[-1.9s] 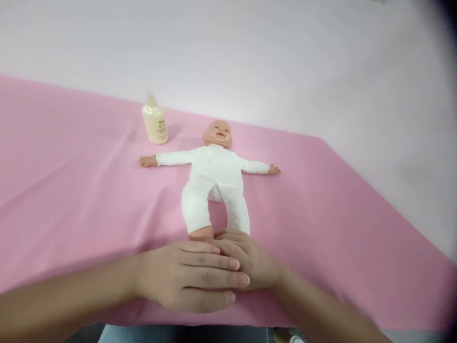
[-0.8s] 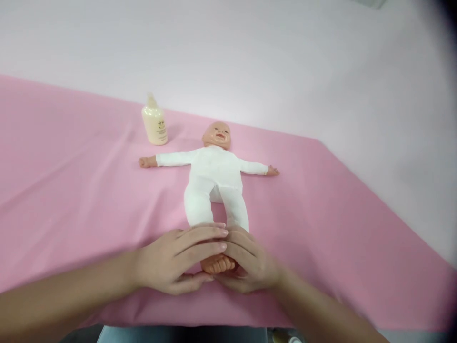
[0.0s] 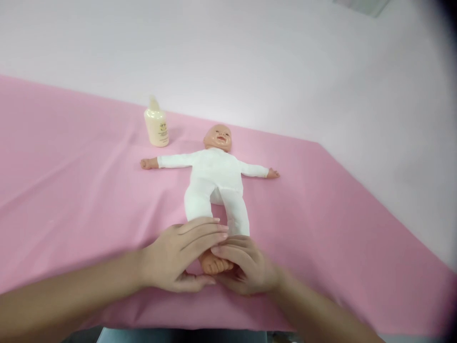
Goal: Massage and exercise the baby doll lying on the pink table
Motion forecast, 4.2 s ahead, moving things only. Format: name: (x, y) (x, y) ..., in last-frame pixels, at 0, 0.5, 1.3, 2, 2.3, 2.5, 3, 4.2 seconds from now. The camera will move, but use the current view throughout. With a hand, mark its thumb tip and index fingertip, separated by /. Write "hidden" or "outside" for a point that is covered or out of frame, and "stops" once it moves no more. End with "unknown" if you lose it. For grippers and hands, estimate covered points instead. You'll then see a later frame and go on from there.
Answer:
left hand: (212, 279)/(229, 237) (210, 280)/(225, 252) (213, 280)/(233, 286) (215, 290)/(216, 248) (203, 292)/(220, 249) (204, 292)/(223, 247) (223, 277)/(226, 250) (210, 273)/(220, 254)
right hand: (213, 274)/(212, 254) (214, 273)/(219, 269) (207, 274)/(202, 264) (214, 268)/(208, 267) (213, 265)/(208, 269) (212, 264)/(206, 265) (211, 272)/(205, 262) (212, 265)/(210, 267)

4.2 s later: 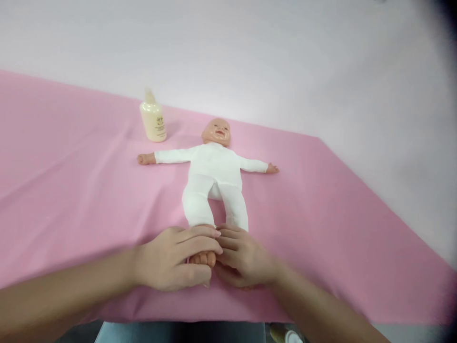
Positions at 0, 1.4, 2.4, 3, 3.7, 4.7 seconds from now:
left hand: (208, 268)/(218, 249) (209, 283)/(211, 270) (208, 292)/(222, 268) (210, 288)/(221, 267) (218, 278)/(224, 273) (206, 278)/(229, 269)
right hand: (211, 260)/(209, 262) (212, 267)/(213, 268) (208, 275)/(217, 271) (209, 275)/(219, 272) (209, 277)/(211, 266) (211, 257)/(227, 252)

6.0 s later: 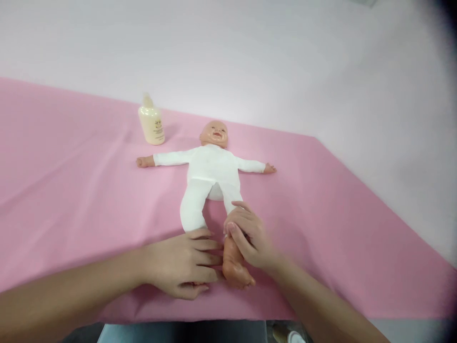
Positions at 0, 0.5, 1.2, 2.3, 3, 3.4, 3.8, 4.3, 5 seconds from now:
left hand: (209, 288)/(215, 281) (209, 277)/(234, 269) (207, 274)/(224, 265) (200, 273)/(217, 277) (221, 307)/(220, 306) (227, 306)/(235, 275) outside outside/(257, 321) outside/(260, 325)
right hand: (232, 222)/(230, 237) (256, 231)/(238, 225) (223, 249)/(221, 227) (225, 248)/(224, 237) (216, 261)/(227, 241) (216, 262)/(225, 242) (215, 261)/(223, 244) (208, 269)/(219, 245) (208, 268)/(217, 247)

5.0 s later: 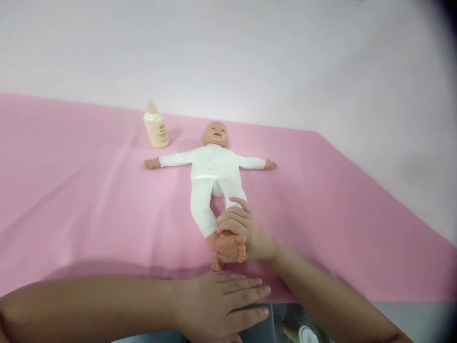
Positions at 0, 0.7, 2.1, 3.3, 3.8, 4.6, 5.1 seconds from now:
left hand: (243, 339)/(263, 304) (217, 292)/(247, 287) (224, 248)/(232, 207) (218, 237)/(226, 205) (219, 236)/(224, 202) (221, 266)/(233, 212) (222, 248)/(233, 214)
right hand: (213, 253)/(220, 234) (219, 263)/(222, 239) (233, 240)/(226, 247) (228, 227)/(224, 208) (223, 237)/(222, 220) (220, 254)/(227, 234) (229, 248)/(224, 242)

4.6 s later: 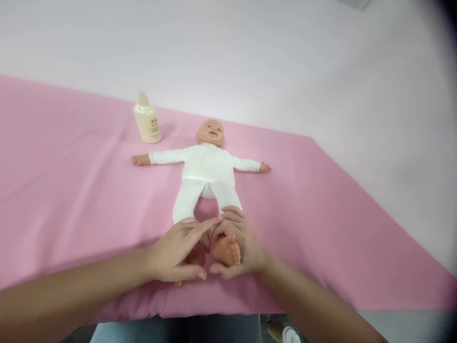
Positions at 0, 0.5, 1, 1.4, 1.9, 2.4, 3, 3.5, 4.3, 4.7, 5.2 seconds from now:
left hand: (207, 281)/(224, 219) (211, 258)/(225, 221) (210, 258)/(226, 222) (214, 262)/(226, 223) (214, 260)/(227, 226) (213, 261)/(227, 225) (214, 265)/(225, 223) (213, 259)/(222, 235) (207, 242)/(212, 204) (209, 248)/(213, 207) (200, 230)/(212, 212)
right hand: (208, 266)/(217, 243) (218, 259)/(213, 253) (220, 255)/(216, 253) (216, 257)/(214, 255) (220, 263)/(216, 260) (219, 252)/(214, 261) (228, 249)/(209, 247) (227, 243)/(206, 234) (209, 245)/(216, 213) (212, 247)/(214, 224) (206, 264)/(219, 244)

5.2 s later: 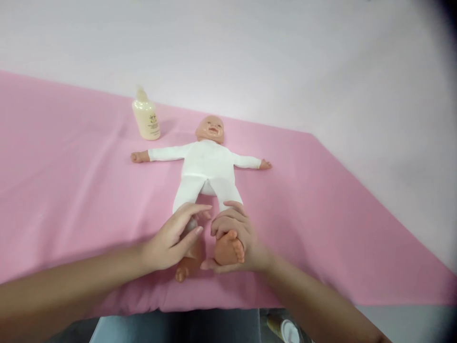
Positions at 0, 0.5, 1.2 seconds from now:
baby doll in white onesie: (208, 171) (210, 179) (212, 187)
left hand: (199, 226)/(211, 208) outside (198, 324)/(212, 314)
right hand: (205, 259)/(218, 239) (223, 262)/(221, 242) (210, 263)/(214, 243)

